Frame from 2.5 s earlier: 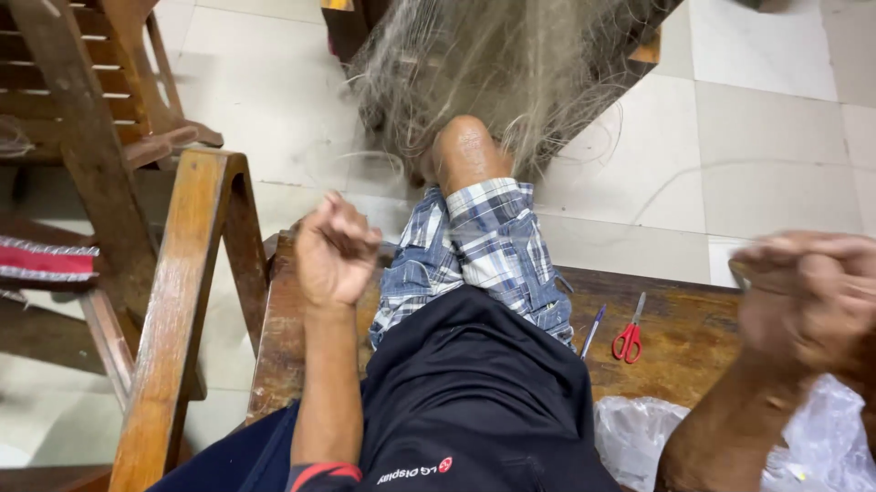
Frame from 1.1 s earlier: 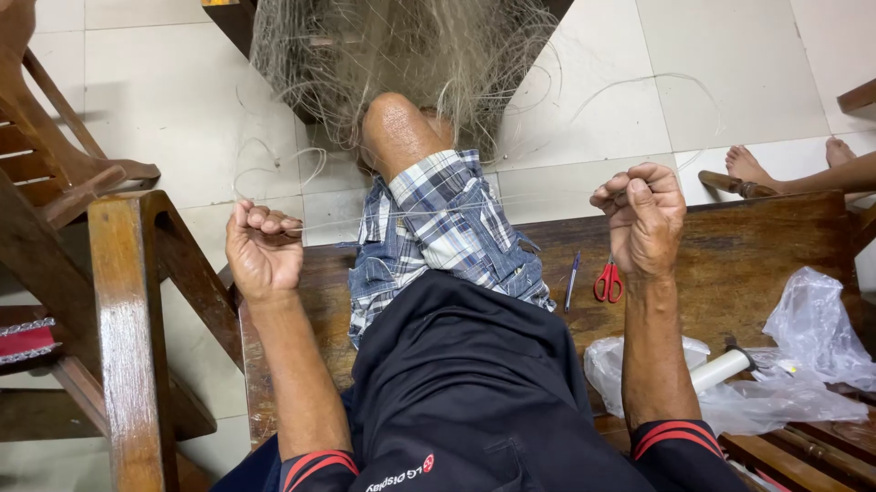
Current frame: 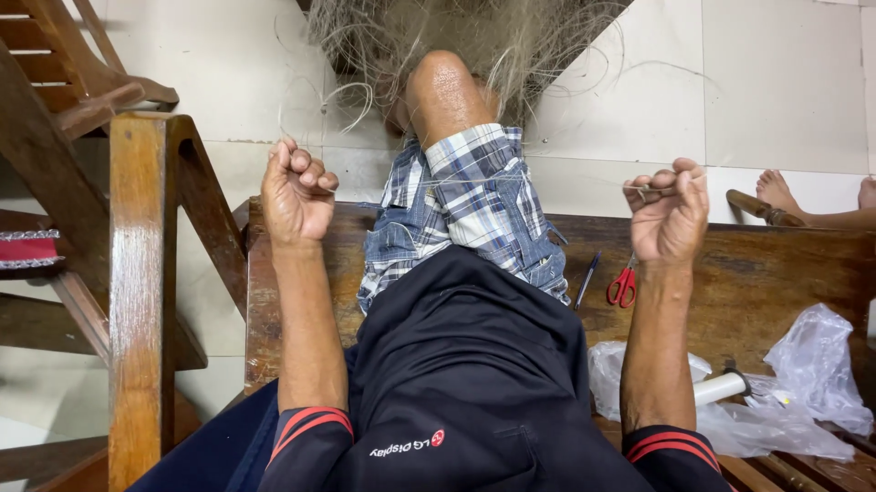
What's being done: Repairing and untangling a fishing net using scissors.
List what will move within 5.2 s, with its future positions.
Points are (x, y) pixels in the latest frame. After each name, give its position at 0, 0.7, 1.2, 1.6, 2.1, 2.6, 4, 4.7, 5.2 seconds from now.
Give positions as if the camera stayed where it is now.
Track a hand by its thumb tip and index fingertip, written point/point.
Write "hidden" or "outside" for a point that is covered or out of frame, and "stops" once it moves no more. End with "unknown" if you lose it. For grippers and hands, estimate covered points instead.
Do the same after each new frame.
translucent nylon fishing net: (458, 66) (455, 77) (457, 76) (457, 76) (458, 77) (449, 62) (463, 66) (471, 52) (471, 48)
left hand: (281, 144)/(288, 144) (230, 126)/(237, 138) (176, 95)/(184, 105) (176, 97)/(185, 104) (201, 113)/(202, 128) (361, 168)/(361, 164) (421, 185)/(452, 186) (419, 170)/(453, 170) (415, 146)/(427, 148)
right hand: (689, 171)/(685, 160) (584, 156)/(584, 147) (602, 163)/(597, 155) (597, 166)/(591, 156) (606, 168)/(597, 158) (603, 194)/(627, 182) (517, 177)/(509, 181) (527, 179)/(521, 180) (528, 180)/(516, 182)

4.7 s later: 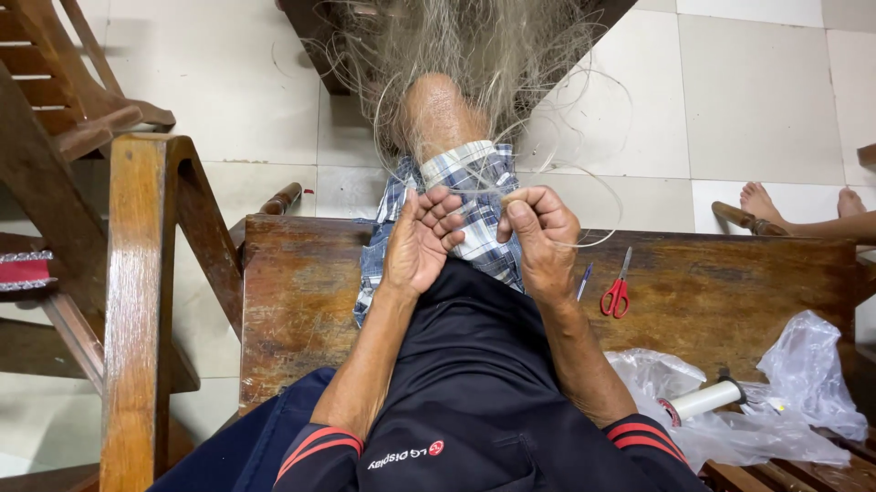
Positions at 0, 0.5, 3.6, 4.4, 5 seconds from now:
translucent nylon fishing net: (458, 82) (459, 79) (477, 84) (460, 94) (454, 100)
left hand: (411, 192)/(444, 192) (406, 170)/(418, 172) (110, 79)/(121, 60) (516, 206)/(549, 216) (355, 215)/(383, 200)
right hand: (514, 201)/(509, 202) (516, 202)/(505, 204) (721, 174)/(700, 179) (738, 191)/(710, 188) (623, 203)/(608, 203)

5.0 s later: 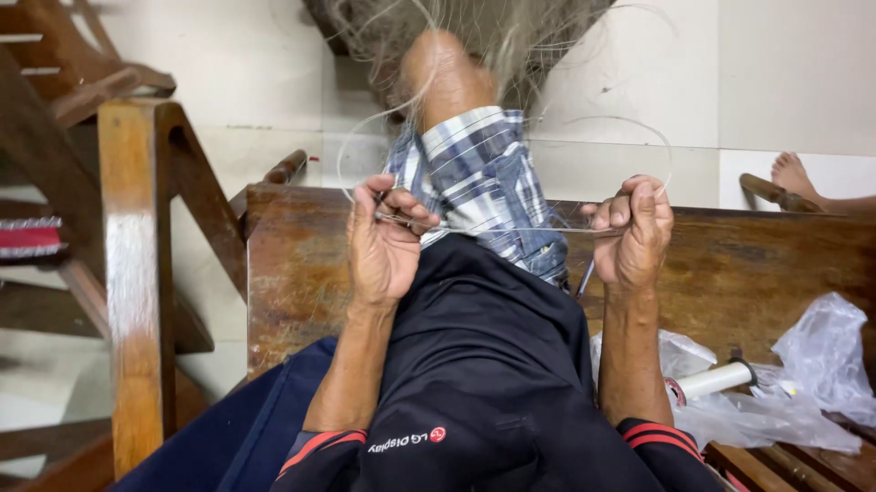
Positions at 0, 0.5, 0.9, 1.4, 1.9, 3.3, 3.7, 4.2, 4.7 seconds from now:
translucent nylon fishing net: (465, 68) (448, 61) (443, 62) (450, 71) (449, 75) (454, 77) (452, 78) stops
left hand: (359, 194)/(388, 178) (255, 230)/(282, 201) (293, 221)/(323, 196) (310, 208)/(336, 186) (285, 203)/(307, 179) (360, 181)/(364, 188) (357, 180)/(359, 187) (347, 174)/(348, 183) (337, 163)/(340, 169)
right hand: (647, 185)/(631, 184) (569, 200)/(548, 195) (516, 229)/(471, 211) (480, 222)/(472, 219) (531, 201)/(523, 198) (512, 190)/(509, 185) (519, 188)/(515, 184) (503, 183)/(497, 179) (520, 163)/(511, 160)

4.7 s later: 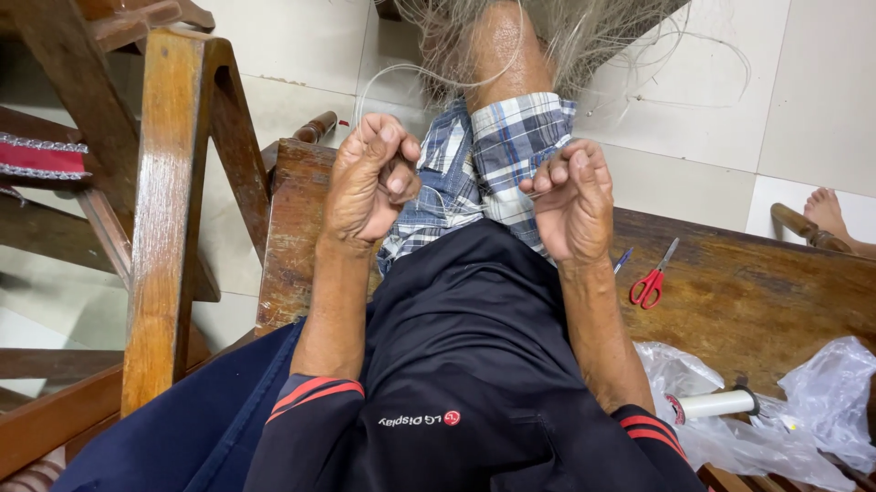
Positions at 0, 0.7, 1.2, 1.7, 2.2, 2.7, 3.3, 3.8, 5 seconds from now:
red-handled scissors: (653, 276) (653, 276) (653, 276) (666, 281) (662, 288) (669, 294) (763, 231) (521, 253) (492, 234)
translucent nylon fishing net: (524, 57) (515, 57) (537, 59) (550, 51) (509, 59) (483, 70) (487, 61) (502, 59) (506, 65)
left hand: (394, 126)/(396, 133) (364, 129)/(370, 132) (365, 132)/(368, 141) (355, 132)/(368, 133) (338, 129)/(347, 132) (346, 129)/(352, 136) (364, 130)/(370, 138) (360, 141)/(371, 142) (354, 142)/(366, 145)
right hand: (580, 154)/(570, 149) (537, 135)/(527, 133) (557, 163)/(541, 140) (651, 289)/(669, 288) (644, 300)/(650, 307) (684, 294)/(662, 284) (728, 239)/(749, 221) (495, 265)/(538, 216) (489, 240)/(503, 217)

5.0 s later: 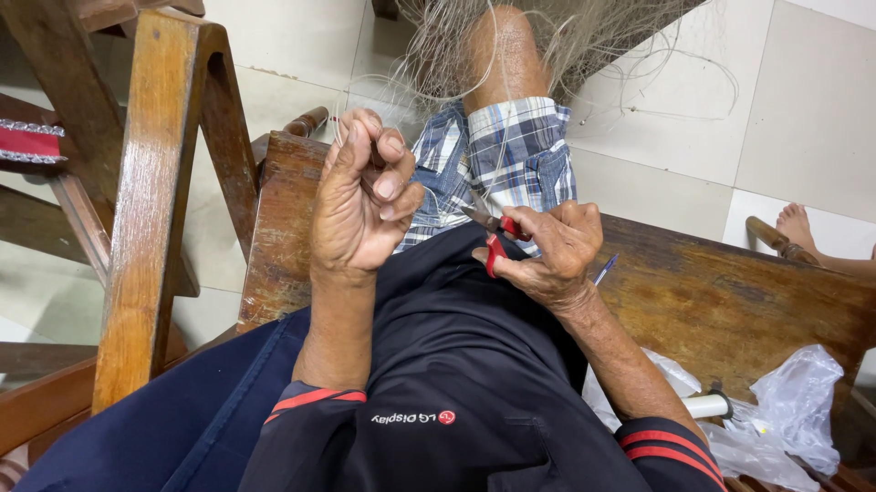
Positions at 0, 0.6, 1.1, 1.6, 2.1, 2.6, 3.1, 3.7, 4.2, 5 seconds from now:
red-handled scissors: (493, 230) (523, 252) (530, 246) (532, 249) (537, 266) (548, 236) (530, 226) (524, 216) (553, 224) (530, 221)
translucent nylon fishing net: (517, 57) (502, 45) (501, 44) (513, 44) (512, 47) (501, 45) (477, 48) (479, 46) (485, 46) (487, 46)
left hand: (358, 129)/(371, 131) (366, 134)/(378, 136) (378, 143)/(390, 144) (404, 159)/(414, 164) (413, 161)/(424, 167) (407, 167)/(417, 176) (405, 181)/(413, 185) (400, 186)/(409, 190) (393, 183)/(402, 188) (401, 186)/(408, 189)
right hand: (488, 236)/(504, 213) (494, 261)/(527, 219) (494, 264)/(520, 218) (495, 286)/(511, 234) (508, 300)/(517, 251) (566, 253)/(586, 218) (557, 248)/(577, 208) (563, 231)/(594, 215) (605, 253)/(606, 229) (561, 230)/(616, 208)

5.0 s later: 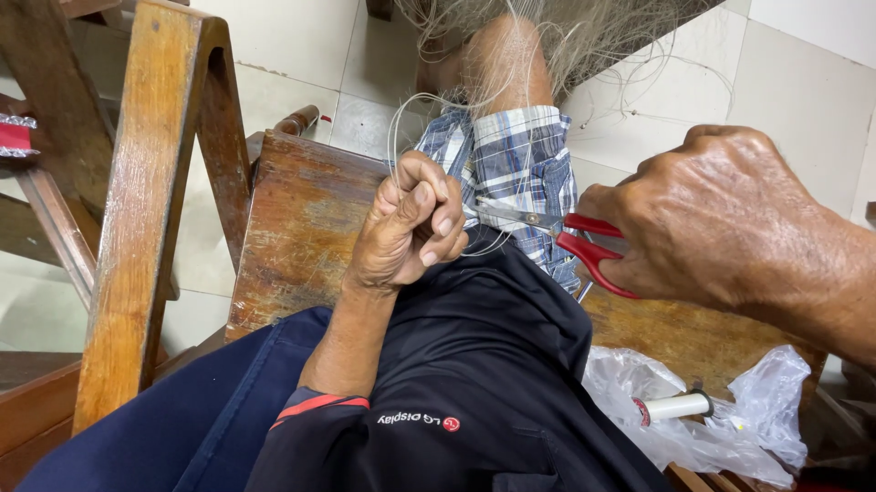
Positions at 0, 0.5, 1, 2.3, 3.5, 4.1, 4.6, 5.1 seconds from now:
red-handled scissors: (558, 228) (550, 223) (552, 218) (543, 225) (567, 222) (564, 232) (560, 227) (582, 238)
translucent nylon fishing net: (523, 55) (526, 55) (529, 54) (537, 52) (537, 46) (548, 37) stops
left hand: (429, 191)/(433, 194) (432, 193)/(437, 194) (433, 191)/(438, 193) (428, 187)/(435, 191) (424, 169)/(431, 165) (509, 214)/(506, 178) (508, 201)/(510, 193) (496, 192)/(501, 191)
right hand: (579, 237)/(632, 216) (582, 242)/(608, 218) (572, 217)/(617, 208) (561, 278)/(595, 220) (570, 275)/(616, 225) (548, 274)/(576, 239) (542, 266)/(575, 235) (552, 284)/(577, 245)

